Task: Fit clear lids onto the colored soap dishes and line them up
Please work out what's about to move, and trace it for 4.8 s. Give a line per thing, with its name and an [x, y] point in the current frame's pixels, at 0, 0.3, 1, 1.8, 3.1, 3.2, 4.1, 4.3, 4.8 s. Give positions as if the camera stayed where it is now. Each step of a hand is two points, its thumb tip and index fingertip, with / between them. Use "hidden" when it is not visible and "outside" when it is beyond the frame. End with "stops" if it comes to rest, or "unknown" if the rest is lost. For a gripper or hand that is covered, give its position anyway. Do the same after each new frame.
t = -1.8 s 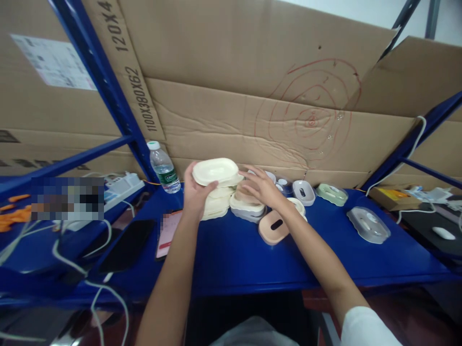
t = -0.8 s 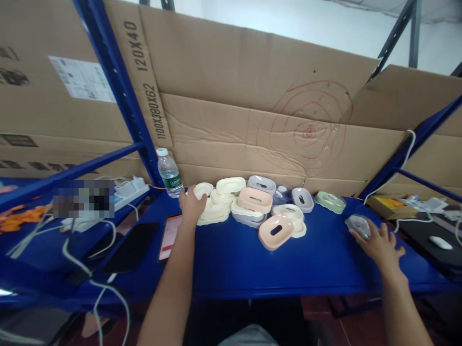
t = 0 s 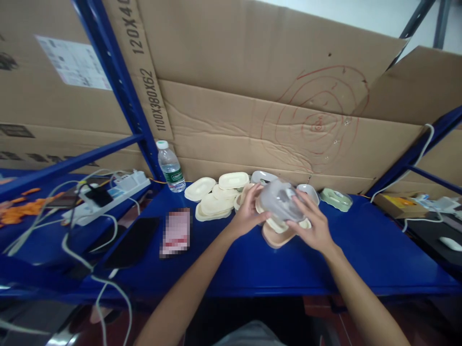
gray slotted soap dish: [280, 203] [263, 191] [275, 188] [264, 194] [258, 197] [245, 184] [204, 180] stops
clear plastic lid: [282, 198] [265, 187] [275, 184] [265, 189] [266, 193] [275, 184] [293, 190] [289, 189] [287, 187]
cream oval tray: hidden hidden [243, 185] [197, 183] [199, 190] stops
left hand: [271, 213]/[266, 189] [269, 208]/[263, 187] [237, 188]/[225, 173] [199, 177]/[187, 169] [258, 202]/[248, 175] [248, 192]/[233, 169] [208, 185]/[184, 176] [211, 184]/[191, 173] [248, 196]/[247, 185]
right hand: [288, 220]/[293, 196] [265, 207]/[270, 187] [275, 202]/[284, 183] [265, 210]/[268, 191] [271, 209]/[272, 188] [278, 203]/[280, 184] [288, 196]/[292, 183] [283, 193]/[285, 180] [255, 182]/[254, 168]

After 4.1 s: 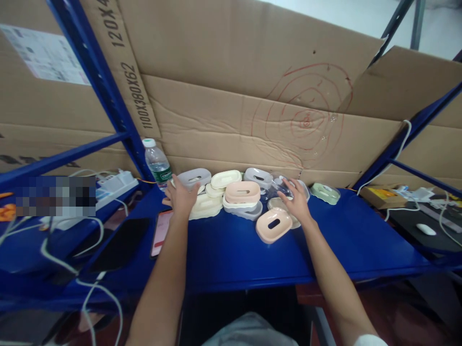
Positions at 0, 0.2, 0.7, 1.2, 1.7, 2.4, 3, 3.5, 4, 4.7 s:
green slotted soap dish: [326, 194] [326, 194] [326, 194] [322, 192] [324, 194] [231, 178] [214, 174] [231, 173] [230, 173] [238, 173]
clear plastic lid: [326, 191] [326, 191] [326, 191] [322, 189] [324, 191] [241, 174] [255, 173] [258, 176] [262, 178] [262, 178]
left hand: [199, 184]/[173, 176] [201, 184]/[181, 173] [239, 193]/[238, 183] [244, 196]/[245, 189] [246, 197]/[249, 194] [240, 187]/[220, 169] [220, 177]/[196, 169] [232, 184]/[214, 167] [232, 184]/[214, 168] [206, 175]/[178, 173]
right hand: [279, 192]/[283, 180] [274, 190]/[275, 176] [246, 180]/[245, 166] [317, 189]/[320, 185] [320, 194]/[327, 191] [242, 188]/[241, 171] [250, 179]/[253, 168] [242, 185]/[236, 165] [236, 187]/[229, 182] [242, 182]/[241, 169]

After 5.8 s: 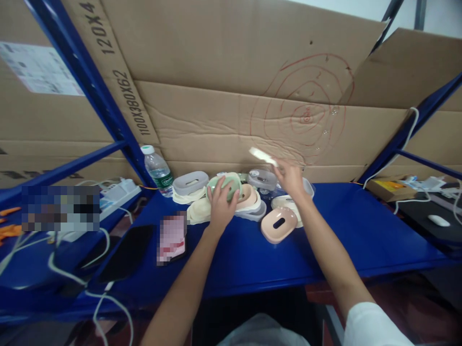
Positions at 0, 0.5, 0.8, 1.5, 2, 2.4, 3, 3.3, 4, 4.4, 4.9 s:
green slotted soap dish: [224, 185] [229, 183] [235, 182] [239, 186] [252, 185] [271, 184] [303, 183] [296, 181] [289, 198] [282, 201] [283, 202]
cream oval tray: [263, 157] [326, 195] [331, 200] stops
pink slotted soap dish: [248, 197] [248, 197] [248, 197] [248, 197] [239, 199] [243, 196] [243, 170] [239, 170] stops
cream oval tray: [250, 208] [250, 208] [250, 208] [250, 208] [250, 208] [250, 208] [250, 208] [250, 208] [250, 208] [251, 202] [245, 223]
left hand: [238, 191]/[234, 180] [246, 197]/[248, 192] [243, 195]/[250, 191] [243, 195]/[247, 187] [260, 208]/[270, 201] [241, 210]/[242, 198] [243, 182]/[246, 176] [239, 176]/[243, 171] [242, 193]/[247, 183] [241, 211]/[247, 207] [238, 240]/[245, 236]
right hand: [274, 166]/[268, 159] [319, 200]/[322, 196] [308, 200]/[303, 193] [302, 200]/[294, 190] [265, 208]/[265, 197] [279, 201]/[281, 193] [303, 190]/[308, 187] [301, 191]/[305, 187] [291, 199]/[294, 196] [283, 208]/[282, 199] [284, 213]/[282, 200]

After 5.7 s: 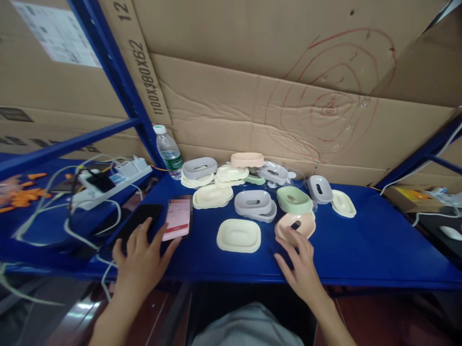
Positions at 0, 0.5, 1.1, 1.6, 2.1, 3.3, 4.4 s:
cream oval tray: [239, 235] [239, 235] [243, 241] [236, 254] hidden hidden hidden
gray slotted soap dish: [253, 202] [253, 202] [252, 202] [244, 234] [242, 239] [238, 239] [241, 244]
pink slotted soap dish: [295, 226] [295, 226] [295, 226] [295, 226] [295, 226] [317, 223] [336, 224]
left hand: [175, 239]/[172, 223] [190, 243]/[186, 221] [229, 255]/[233, 246] [227, 254]/[232, 234] [231, 260]/[235, 246] [230, 256]/[230, 251] [228, 260]/[231, 241]
right hand: [279, 256]/[276, 238] [278, 255]/[275, 238] [266, 224]/[259, 210] [254, 251]/[247, 243] [249, 262]/[243, 250] [316, 242]/[314, 234] [270, 267]/[261, 248]

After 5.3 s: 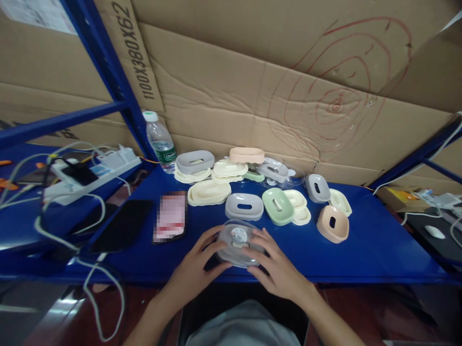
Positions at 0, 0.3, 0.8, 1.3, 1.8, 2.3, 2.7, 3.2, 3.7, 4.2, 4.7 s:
green slotted soap dish: [277, 206] [277, 206] [277, 206] [277, 206] [277, 206] [277, 206] [280, 204] [264, 208] stops
gray slotted soap dish: [239, 247] [241, 249] [240, 246] [241, 246] [313, 266] [372, 232] stops
gray slotted soap dish: [244, 207] [244, 207] [244, 207] [244, 207] [244, 207] [246, 206] [243, 230] [233, 231] [229, 224] [250, 236] [257, 241]
clear plastic lid: [240, 239] [241, 242] [241, 238] [242, 239] [314, 260] [373, 228] stops
cream oval tray: [295, 200] [295, 200] [295, 200] [295, 200] [295, 200] [295, 200] [295, 200] [290, 200] [272, 244] [260, 258] hidden
left hand: [227, 260]/[229, 247] [227, 262]/[231, 241] [227, 258]/[228, 236] [227, 259]/[228, 238] [227, 253]/[231, 235] [236, 232]/[238, 213] [231, 244]/[234, 239] [228, 249]/[230, 244] [221, 244]/[220, 233] [242, 252]/[245, 246] [246, 259]/[254, 253]
right hand: [251, 268]/[240, 251] [251, 273]/[248, 257] [253, 257]/[243, 243] [250, 264]/[241, 242] [323, 289]/[319, 264] [371, 241]/[383, 229] [274, 232]/[274, 214] [288, 218]/[284, 205] [266, 266]/[259, 256] [280, 254]/[274, 237] [276, 257]/[268, 242]

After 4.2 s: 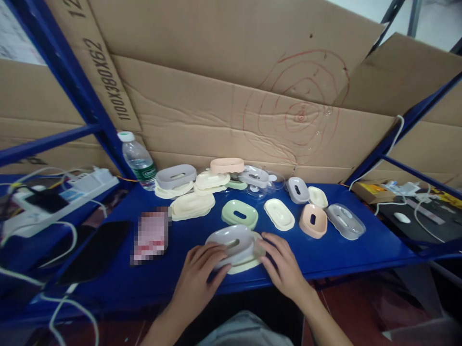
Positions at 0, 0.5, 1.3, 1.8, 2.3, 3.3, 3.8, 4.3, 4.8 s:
clear plastic lid: [273, 182] [273, 182] [273, 182] [273, 182] [285, 177] [239, 253] stops
gray slotted soap dish: [233, 244] [241, 248] [235, 252] [235, 250] [235, 251] [237, 261] stops
left hand: [226, 261]/[228, 255] [231, 268]/[239, 261] [223, 268]/[227, 245] [229, 271]/[233, 262] [229, 271]/[234, 260] [228, 276]/[228, 242] [228, 274]/[228, 242] [227, 274]/[225, 245] [226, 275]/[225, 246]
right hand: [264, 258]/[256, 242] [261, 262]/[252, 248] [251, 228]/[242, 218] [283, 196]/[279, 189] [292, 177]/[289, 173] [246, 285]/[234, 261] [244, 282]/[235, 259] [238, 289]/[230, 261] [237, 287]/[227, 265]

